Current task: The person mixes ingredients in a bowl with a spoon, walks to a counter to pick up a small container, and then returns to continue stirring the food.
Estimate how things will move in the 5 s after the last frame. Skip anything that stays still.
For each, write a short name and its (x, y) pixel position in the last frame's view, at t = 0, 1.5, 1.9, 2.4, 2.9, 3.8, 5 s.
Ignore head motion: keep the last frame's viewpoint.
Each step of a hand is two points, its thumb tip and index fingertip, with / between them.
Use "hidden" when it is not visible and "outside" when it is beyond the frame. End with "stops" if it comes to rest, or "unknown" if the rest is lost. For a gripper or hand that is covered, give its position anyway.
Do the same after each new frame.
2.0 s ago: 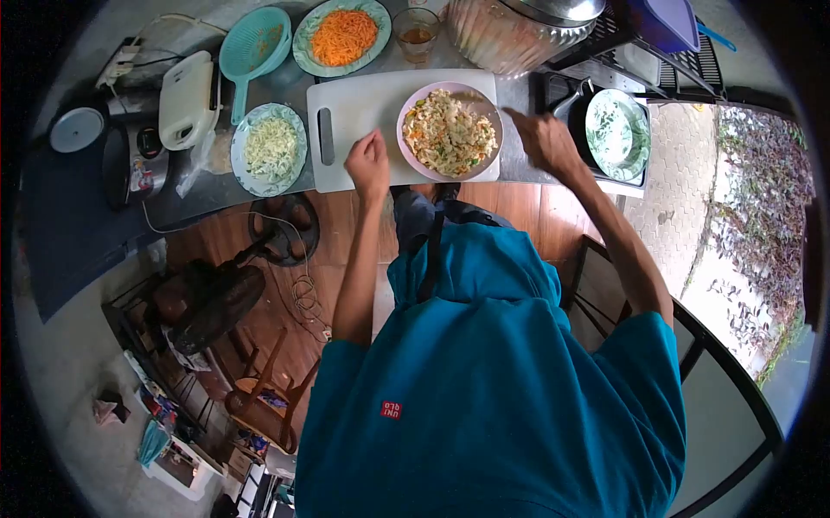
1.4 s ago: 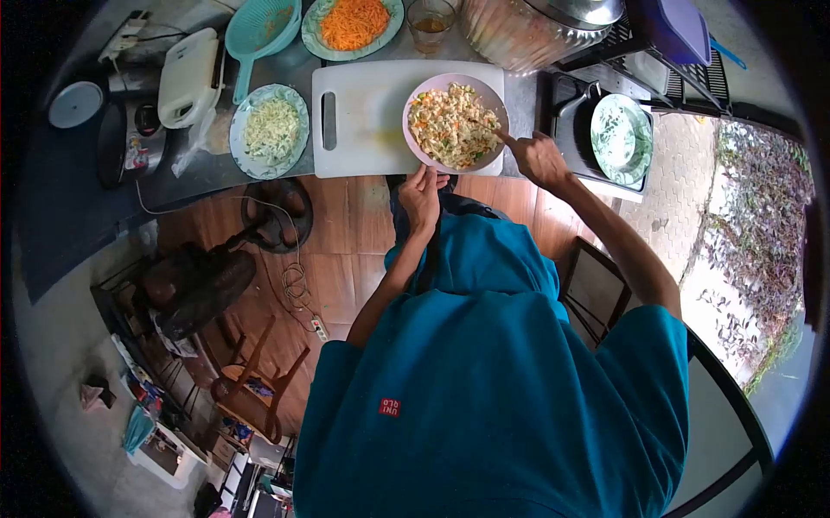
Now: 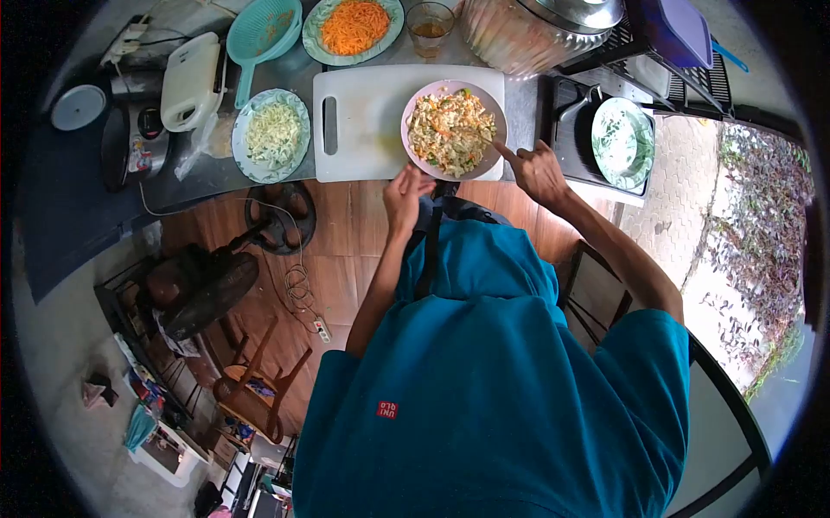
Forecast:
metal spoon: (486, 139) (475, 144) (471, 93) (456, 113) (476, 144) (488, 119) (490, 123)
left hand: (416, 169)/(419, 166) (403, 142)/(404, 132) (411, 158)/(408, 147) (400, 150)/(395, 140) (401, 148)/(400, 140) (415, 165)/(410, 158) (418, 165)/(413, 159)
right hand: (519, 166)/(499, 144) (507, 168)/(491, 146) (500, 96)/(489, 87) (492, 110)/(477, 107) (514, 160)/(500, 146) (523, 142)/(509, 125) (515, 145)/(505, 131)

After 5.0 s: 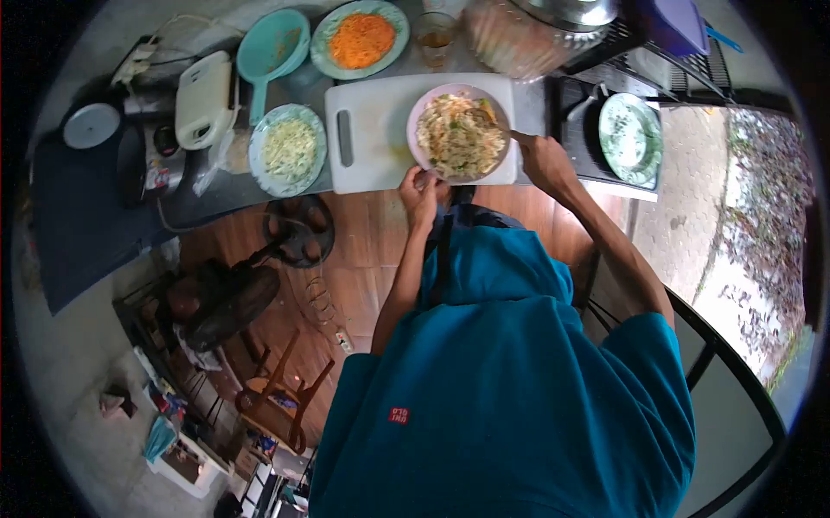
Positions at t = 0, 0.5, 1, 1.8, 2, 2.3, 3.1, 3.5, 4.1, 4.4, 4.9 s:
metal spoon: (499, 127) (494, 126) (480, 143) (477, 125) (484, 127) (485, 94) (481, 122) (485, 131) (481, 118) (492, 123) (491, 122)
right hand: (525, 147)/(514, 135) (528, 152)/(515, 136) (507, 171)/(497, 153) (515, 134)/(494, 121) (525, 137)/(504, 124) (524, 107)/(504, 91) (523, 138)/(502, 121) (526, 148)/(506, 132) (518, 139)/(503, 123) stops

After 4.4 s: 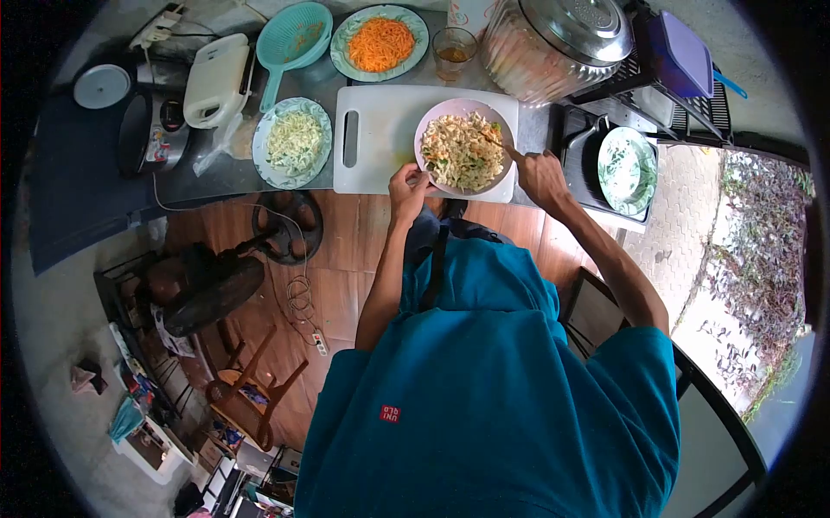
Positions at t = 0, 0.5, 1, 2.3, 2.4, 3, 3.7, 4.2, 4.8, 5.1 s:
pink bowl of chopped food mixture: (464, 146) (465, 147) (466, 144) (451, 143) (451, 142) (441, 144) (439, 142) (446, 140) stops
metal spoon: (497, 142) (495, 141) (490, 150) (477, 112) (465, 100) (481, 145) (455, 119) (474, 127) (483, 144) (487, 129)
left hand: (427, 173)/(425, 168) (428, 174)/(426, 167) (425, 164)/(425, 159) (441, 188)/(440, 180) (440, 188)/(441, 178) (397, 165)/(395, 153) (424, 183)/(423, 174) (407, 168)/(405, 156) (398, 151)/(396, 142) (396, 151)/(391, 143)
right hand: (524, 168)/(510, 145) (518, 166)/(505, 144) (522, 176)/(508, 155) (512, 127)/(496, 111) (497, 112)/(484, 98) (511, 160)/(491, 146) (482, 125)/(463, 113) (512, 147)/(493, 129) (514, 159)/(493, 139) (516, 147)/(498, 130)

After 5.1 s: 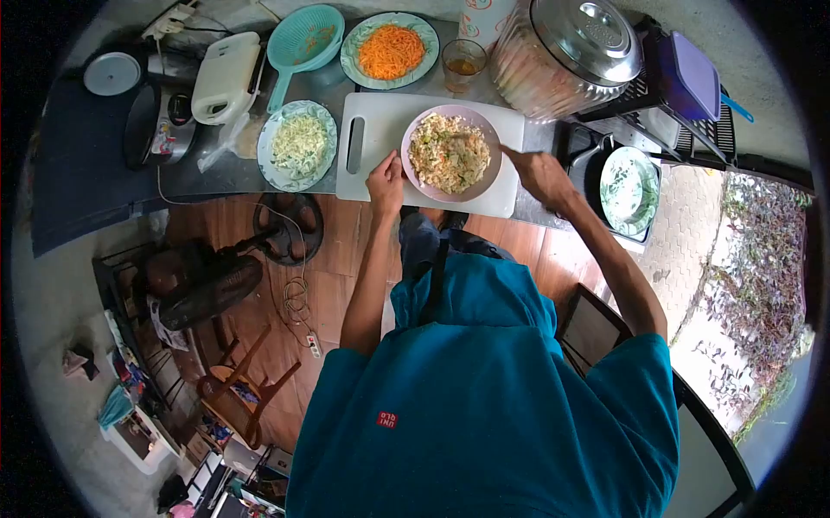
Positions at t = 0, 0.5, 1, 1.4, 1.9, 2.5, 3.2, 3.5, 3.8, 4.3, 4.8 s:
metal spoon: (492, 144) (485, 159) (465, 169) (457, 181) (473, 193) (474, 193) (477, 108) (468, 118) (472, 139) (477, 143) (455, 152)
left hand: (400, 161)/(395, 152) (416, 184)/(421, 178) (393, 183)/(396, 172) (420, 201)/(422, 190) (417, 191)/(419, 183) (420, 188)/(430, 186) (431, 191)/(434, 180) (431, 191)/(435, 181) (430, 190)/(435, 182) (430, 190)/(434, 181) (426, 187)/(427, 175)
right hand: (520, 163)/(503, 145) (514, 178)/(493, 158) (497, 196)/(485, 177) (488, 203)/(474, 184) (510, 210)/(493, 196) (513, 216)/(493, 193) (505, 125)/(492, 110) (498, 135)/(481, 118) (504, 156)/(483, 138) (511, 160)/(496, 143) (484, 167)/(476, 160)

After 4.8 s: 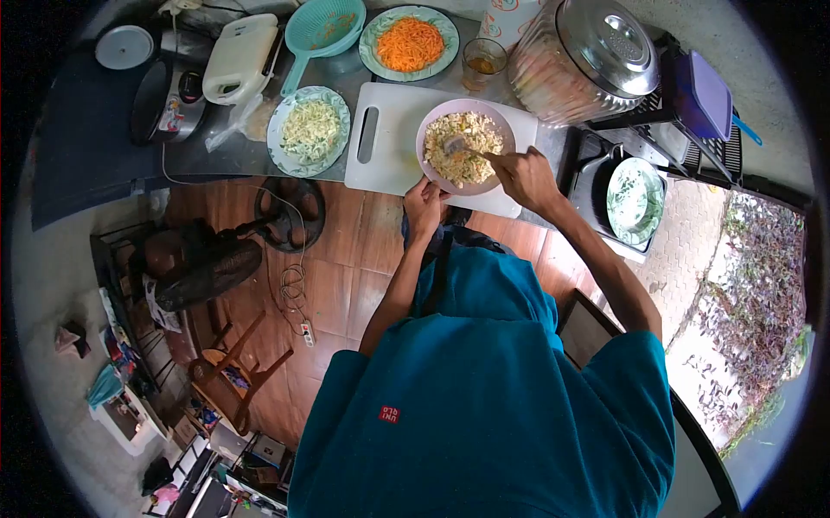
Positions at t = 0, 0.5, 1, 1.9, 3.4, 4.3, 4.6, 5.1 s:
metal spoon: (469, 149) (495, 146) (499, 125) (489, 118) (487, 158) (483, 187) (481, 182) (476, 179)
right hand: (497, 166)/(490, 159) (523, 166)/(517, 158) (524, 142)/(518, 133) (512, 141)/(506, 129) (519, 183)/(508, 169) (515, 208)/(502, 191) (513, 211)/(503, 191) (502, 207)/(493, 186)

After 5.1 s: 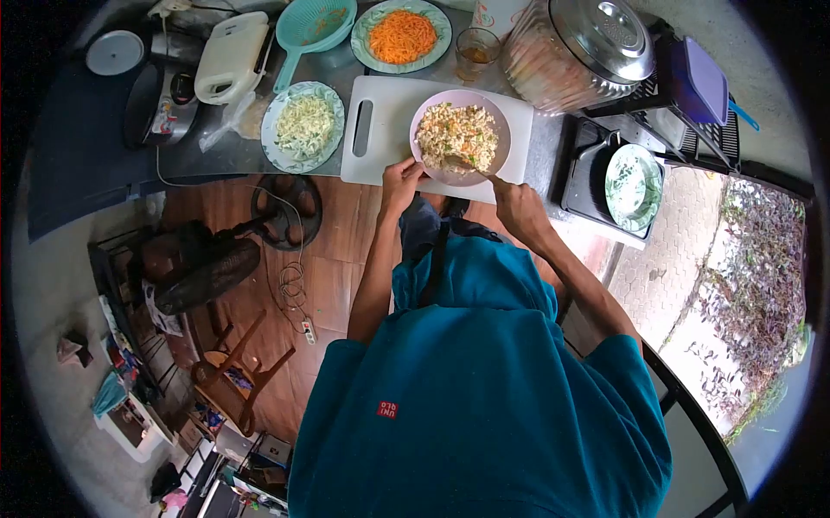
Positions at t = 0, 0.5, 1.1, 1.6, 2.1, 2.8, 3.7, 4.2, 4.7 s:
metal spoon: (473, 168) (458, 168) (461, 165) (482, 102) (489, 137) (482, 126) (489, 144) (478, 139) (465, 137)
left hand: (421, 164)/(424, 155) (423, 163)/(427, 156) (421, 163)/(428, 159) (411, 150)/(417, 142) (407, 131)/(412, 124) (423, 174)/(427, 167) (432, 173)/(420, 153) (432, 178)/(418, 155) (435, 180)/(421, 155)
right hand: (500, 196)/(491, 175) (485, 193)/(476, 174) (490, 193)/(480, 172) (508, 124)/(502, 107) (517, 155)/(501, 137) (508, 148)/(495, 132) (509, 167)/(500, 155) (502, 170)/(495, 151) (496, 172)/(486, 150)

